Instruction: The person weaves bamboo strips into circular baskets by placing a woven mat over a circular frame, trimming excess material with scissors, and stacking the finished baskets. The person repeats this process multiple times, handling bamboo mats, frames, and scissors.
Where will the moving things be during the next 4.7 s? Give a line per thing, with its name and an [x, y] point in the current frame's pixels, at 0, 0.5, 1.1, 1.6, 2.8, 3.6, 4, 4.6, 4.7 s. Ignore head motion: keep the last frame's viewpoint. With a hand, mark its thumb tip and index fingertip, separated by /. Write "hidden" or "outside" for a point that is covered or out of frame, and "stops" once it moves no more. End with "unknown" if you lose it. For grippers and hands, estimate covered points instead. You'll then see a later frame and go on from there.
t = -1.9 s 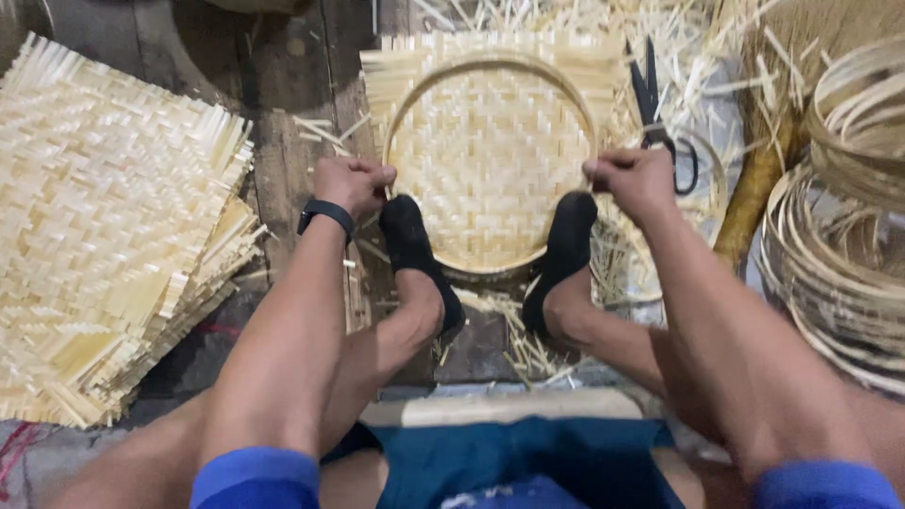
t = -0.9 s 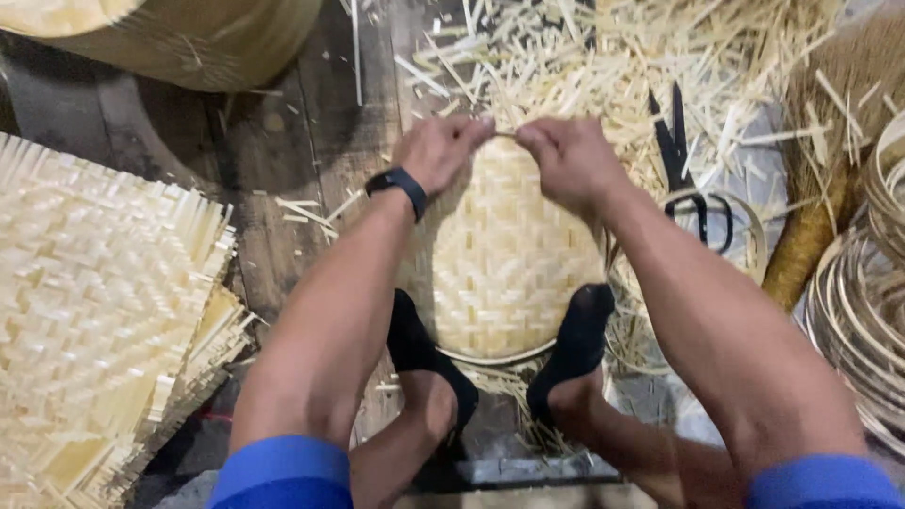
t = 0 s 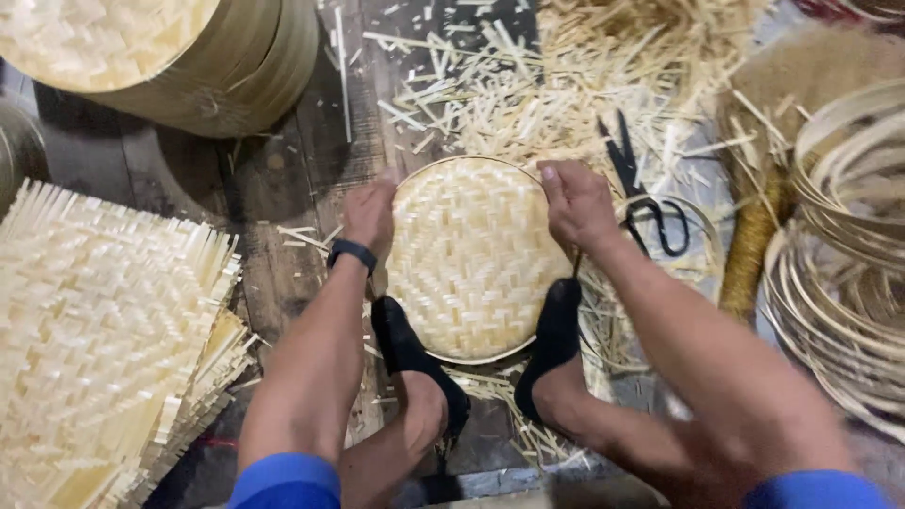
woven bamboo mat: [470, 259] [491, 271] [491, 271] [466, 263] hidden hidden hidden hidden hidden
bamboo hoop: [470, 260] [490, 274] [490, 274] [466, 266] [489, 281] [471, 266] [469, 267] [477, 275] [477, 265]
round wooden mold: hidden hidden hidden hidden [486, 281] [468, 266] [466, 268] [473, 276] [472, 266]
black scissors: [636, 195] [636, 195] [636, 195] [636, 195] [636, 195] [636, 240] [576, 236] [583, 220] [581, 215]
bamboo hoop: [651, 280] [651, 280] outside hidden hidden hidden hidden hidden hidden
left hand: [389, 176]/[382, 208] [343, 269]/[337, 267] [331, 264]/[330, 255] [355, 240]/[384, 239] [447, 301]/[421, 255] [528, 263]/[475, 211] [524, 267]/[485, 212] [519, 294]/[502, 224] [520, 297]/[508, 226]
right hand: [554, 165]/[548, 160] [610, 371]/[615, 347] outside [576, 227]/[551, 242] [497, 275]/[485, 216] [631, 283]/[639, 272] [590, 271]/[623, 259] [603, 239]/[625, 234] [601, 231]/[624, 227]

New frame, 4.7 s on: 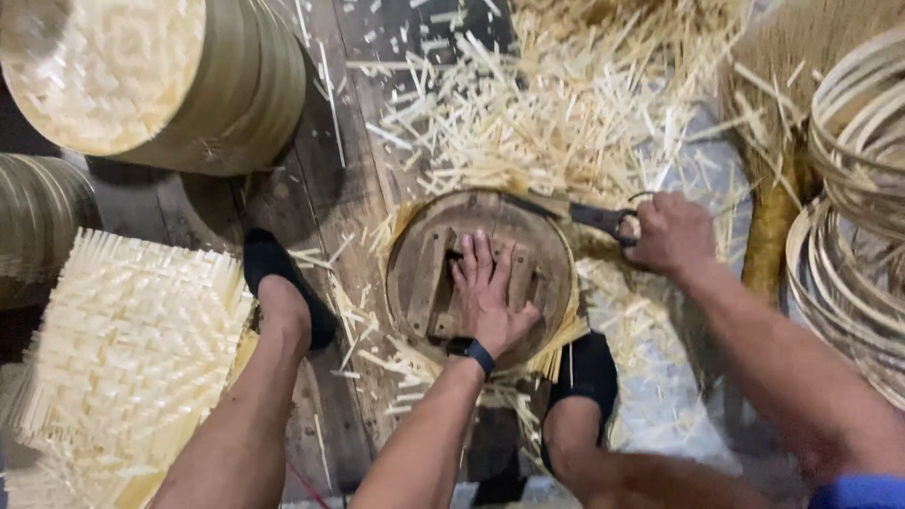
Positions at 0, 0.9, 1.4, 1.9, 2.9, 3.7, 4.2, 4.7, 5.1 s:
black scissors: [597, 218] [585, 221] [579, 220] [570, 219] [580, 228] [597, 217] [585, 213] [592, 200] [573, 209]
left hand: [531, 308]/[510, 240] [538, 301]/[484, 260] [527, 331]/[490, 267] [499, 359]/[499, 288] [528, 324]/[496, 246] [527, 328]/[492, 256] [541, 311]/[491, 260] [530, 335]/[501, 266] [516, 354]/[509, 280]
right hand: [619, 233]/[646, 226] [614, 243]/[639, 227] [605, 235]/[631, 222] [588, 235]/[619, 218] [602, 245]/[626, 236] [630, 237]/[650, 238] [622, 224]/[639, 218] [623, 209]/[645, 213] [618, 223]/[635, 215]

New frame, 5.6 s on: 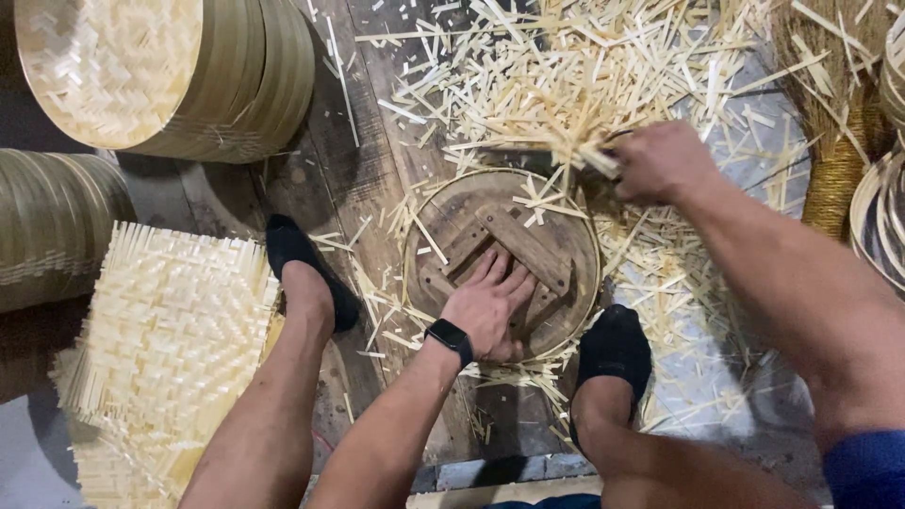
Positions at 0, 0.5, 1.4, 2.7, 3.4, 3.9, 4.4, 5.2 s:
woven bamboo mat: hidden hidden hidden hidden [454, 288] [458, 293] [476, 285] outside
bamboo hoop: [501, 266] [506, 269] [501, 264] [499, 267] [461, 224] [460, 259] [493, 253] [44, 20]
round wooden mold: [501, 266] [508, 270] [498, 271] [495, 283] [649, 368] [564, 352] [531, 328] [459, 276]
black scissors: [580, 153] [720, 163] stops
left hand: [518, 345]/[530, 271] [499, 156]/[493, 168] [416, 231]/[416, 233] [484, 330]/[480, 333] [386, 290]/[378, 263] [336, 200]/[340, 205] [607, 319]/[587, 272] [140, 109]/[158, 82]
right hand: [622, 181]/[637, 161] [640, 235]/[656, 217] [595, 271]/[603, 268] [564, 275]/[578, 255] [743, 277]/[650, 254] [607, 302]/[589, 291] [622, 318]/[625, 304] [586, 325]/[594, 323]

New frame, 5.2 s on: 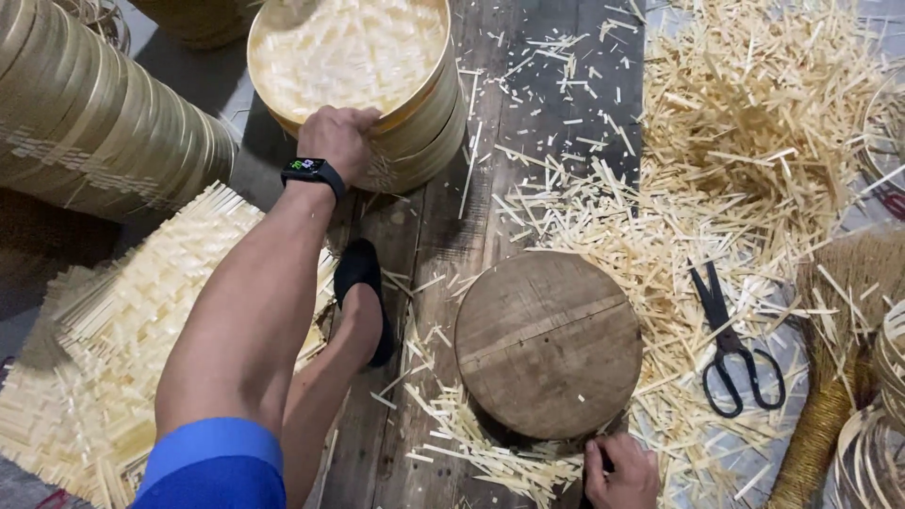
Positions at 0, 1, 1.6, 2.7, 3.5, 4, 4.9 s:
woven bamboo mat: [349, 49] [324, 103] stops
woven bamboo mat: [149, 325] [215, 287] [173, 270] [542, 336] [551, 340] [536, 338] [548, 328]
bamboo hoop: hidden hidden hidden hidden hidden outside [667, 329]
left hand: [358, 123]/[379, 115] [292, 364]/[245, 324] [102, 337]/[118, 356] [461, 333]/[444, 328] [467, 331]/[452, 323] [462, 327]/[430, 297] [461, 274]/[502, 285]
right hand: [590, 444]/[598, 444] [602, 424]/[610, 423] [609, 416]/[618, 413] [601, 366]/[637, 338] [541, 380]/[553, 333] outside outside

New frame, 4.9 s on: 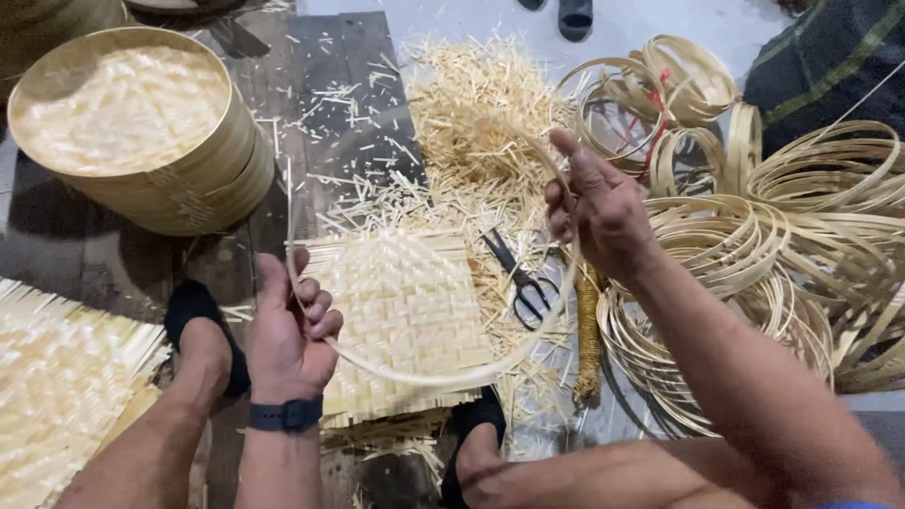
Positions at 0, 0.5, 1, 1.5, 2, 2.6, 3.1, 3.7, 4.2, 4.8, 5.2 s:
woven bamboo mat: [396, 325] [396, 325] [396, 325] [396, 325] [396, 325] [396, 325] [387, 304] [386, 287] [389, 304] [388, 316] [395, 316]
bamboo hoop: [431, 247] [379, 290] [351, 275] [372, 299] [389, 313] [380, 323] [375, 296] [373, 264] [387, 294] [388, 316] [395, 319]
left hand: [264, 264]/[308, 266] [265, 277]/[282, 301] [247, 290]/[264, 304] [297, 329]/[285, 326] [307, 339]/[299, 341] [308, 344]/[302, 345] [363, 250]/[354, 233] [370, 230]/[368, 237] [374, 237]/[365, 255] [337, 268]/[327, 295] [312, 310]/[288, 313]
right hand: [572, 167]/[543, 151] [508, 217]/[484, 218] [470, 258]/[471, 239] [456, 291]/[462, 283] [463, 296]/[469, 290] [463, 304]/[467, 302] [371, 395]/[370, 346] [375, 225]/[380, 222] [429, 238]/[435, 260] [439, 252]/[439, 270] [495, 249]/[498, 256]

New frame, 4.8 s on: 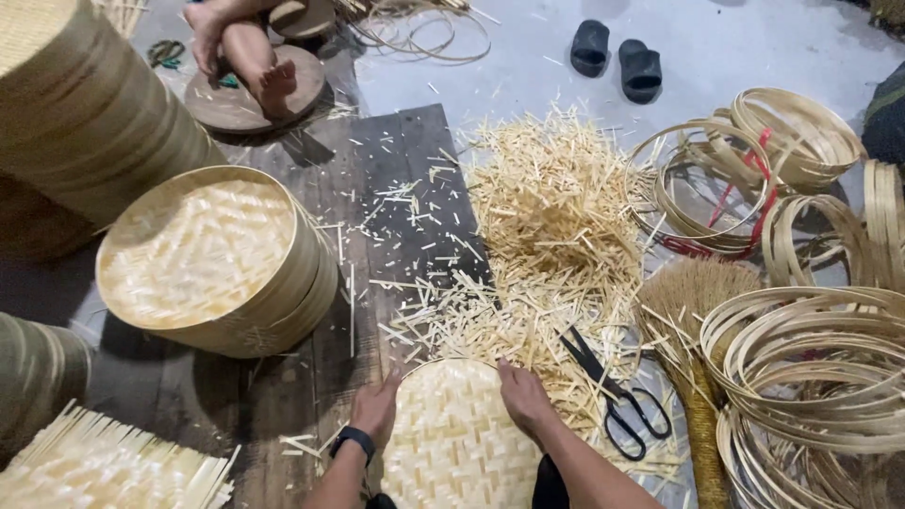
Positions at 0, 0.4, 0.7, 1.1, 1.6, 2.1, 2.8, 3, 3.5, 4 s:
round wooden mold: hidden hidden hidden hidden [455, 407] [464, 429] [456, 439] [464, 444] [449, 445] [446, 434]
black scissors: [612, 390] [612, 390] [612, 390] [612, 390] [612, 390] [612, 390] [612, 390] [581, 359] [575, 379] [585, 423]
woven bamboo mat: [452, 438] [462, 447] [462, 447] [450, 433] [456, 404] [503, 358] [478, 365] [489, 368] [476, 358] [485, 351]
bamboo hoop: [452, 441] [462, 450] [462, 450] [451, 436] [455, 399] [465, 430] [458, 440] [465, 445] [450, 445] [447, 431]
left hand: [397, 369]/[386, 395] [372, 415]/[347, 417] [341, 422]/[321, 416] [356, 427]/[356, 439] [320, 420]/[350, 404] [380, 433]/[361, 430] [429, 469]/[406, 422] [439, 471]/[414, 419] [506, 437]/[451, 387] [501, 436]/[461, 375]
right hand: [504, 355]/[504, 371] [568, 354]/[571, 360] [598, 360]/[622, 368] [522, 391]/[522, 404] [566, 362]/[539, 369] [536, 414]/[546, 395] [481, 430]/[479, 388] [563, 389]/[573, 363] [585, 426]/[606, 404] [588, 450]/[608, 432]

